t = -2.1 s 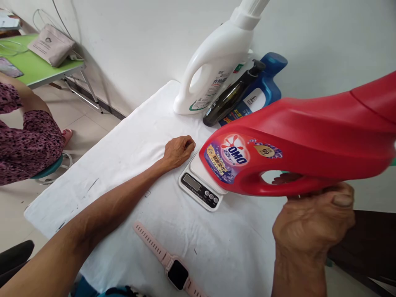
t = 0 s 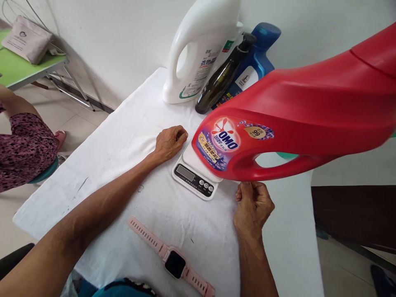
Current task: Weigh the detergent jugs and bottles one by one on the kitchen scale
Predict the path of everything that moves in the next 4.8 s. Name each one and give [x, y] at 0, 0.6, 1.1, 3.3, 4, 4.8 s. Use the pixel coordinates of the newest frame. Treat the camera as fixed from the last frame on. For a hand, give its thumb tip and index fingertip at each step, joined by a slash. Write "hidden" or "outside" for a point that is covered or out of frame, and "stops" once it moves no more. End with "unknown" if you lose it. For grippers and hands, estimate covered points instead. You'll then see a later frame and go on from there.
red OMO detergent jug: [296, 118] [296, 118] [296, 117] [326, 148] [334, 149] [334, 149]
blue plastic bottle: [252, 64] [252, 64] [252, 64] [252, 64] [252, 64] [277, 107]
right hand: [246, 177]/[242, 188] [246, 178]/[243, 189] [273, 155]/[264, 145] [377, 146]/[383, 155] [229, 96]/[254, 89] [270, 119]/[287, 122]

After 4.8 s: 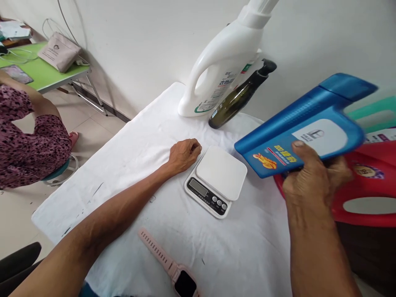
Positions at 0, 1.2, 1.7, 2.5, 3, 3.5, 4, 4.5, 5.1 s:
blue plastic bottle: [303, 132] [290, 149] [284, 151] [287, 150] [287, 150] [287, 150] [288, 153] [372, 85] [313, 111]
left hand: [199, 148]/[200, 151] [199, 148]/[200, 151] [198, 148]/[199, 151] [200, 146]/[200, 150] [203, 146]/[200, 150] [220, 122]/[211, 131] [303, 167]/[291, 143] outside [339, 112]/[316, 101]
right hand: [294, 142]/[312, 146] [261, 167]/[288, 158] [259, 181]/[298, 167] [272, 205]/[254, 225] [264, 202]/[249, 220] [277, 208]/[258, 224] [277, 206]/[255, 220] [276, 206]/[257, 221] [269, 204]/[252, 218]

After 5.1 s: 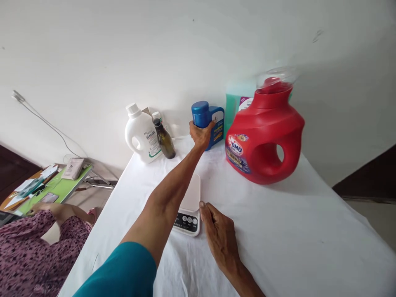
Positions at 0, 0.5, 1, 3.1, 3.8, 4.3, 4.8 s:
dark green pump bottle: [165, 140] [165, 139] [165, 139] [175, 169] [175, 169] [174, 170] [188, 145]
left hand: [215, 121]/[201, 122] [185, 128]/[163, 117] [173, 134]/[163, 131] [146, 185]/[153, 184] [148, 184]/[156, 185] [168, 182]/[158, 161] [201, 154]/[191, 150]

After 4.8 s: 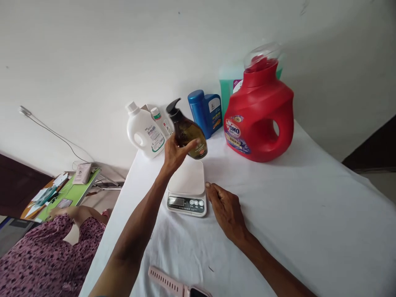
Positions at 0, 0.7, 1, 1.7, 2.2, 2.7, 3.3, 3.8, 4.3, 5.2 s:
dark green pump bottle: [189, 134] [213, 127] stops
white detergent jug: [145, 132] [145, 132] [145, 132] [140, 142] [122, 161] [162, 148] [167, 145] stops
left hand: [200, 139]/[191, 138] [223, 133]/[207, 129] [151, 130]/[134, 126] [134, 136]/[135, 145] [103, 159]/[102, 175] [138, 148]/[135, 165] [140, 146]/[145, 160] [131, 168]/[143, 170] [139, 174]/[150, 177] [141, 172]/[150, 177]
right hand: [207, 183]/[215, 201] [207, 184]/[217, 203] [204, 185]/[214, 204] [204, 185]/[216, 204] [204, 183]/[215, 203] [215, 179]/[221, 200] [212, 179]/[219, 200] [212, 181]/[218, 201] stops

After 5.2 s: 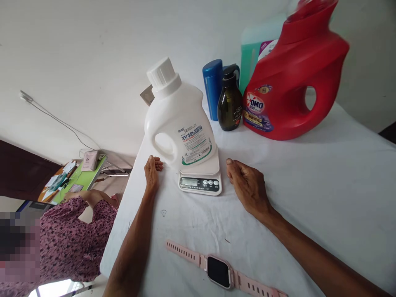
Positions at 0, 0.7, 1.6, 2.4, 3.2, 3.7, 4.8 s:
white detergent jug: [181, 124] [180, 126] [286, 100] [295, 110] stops
small clear bottle with green label: [169, 104] [169, 104] [169, 104] [169, 104] [170, 107] [181, 126] [207, 109]
left hand: [150, 155]/[160, 161] [148, 124]/[159, 138] [228, 83]/[232, 102] unknown
right hand: [228, 160]/[235, 180] [186, 223]/[198, 233] [186, 221]/[189, 222] [190, 216]/[198, 225] [191, 212]/[201, 221] [188, 212]/[201, 221] [187, 210]/[201, 220]

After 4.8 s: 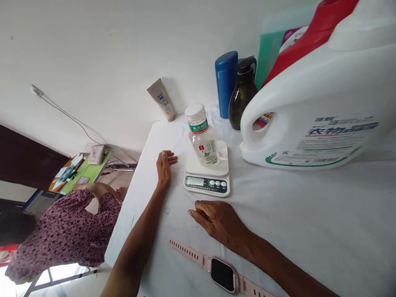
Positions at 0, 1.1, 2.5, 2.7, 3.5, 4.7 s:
beige conditioner tube: [161, 99] [161, 99] [161, 99] [163, 101] [174, 109] [192, 120]
left hand: [164, 150]/[173, 152] [200, 153]/[186, 135] [168, 92]/[152, 93] unknown

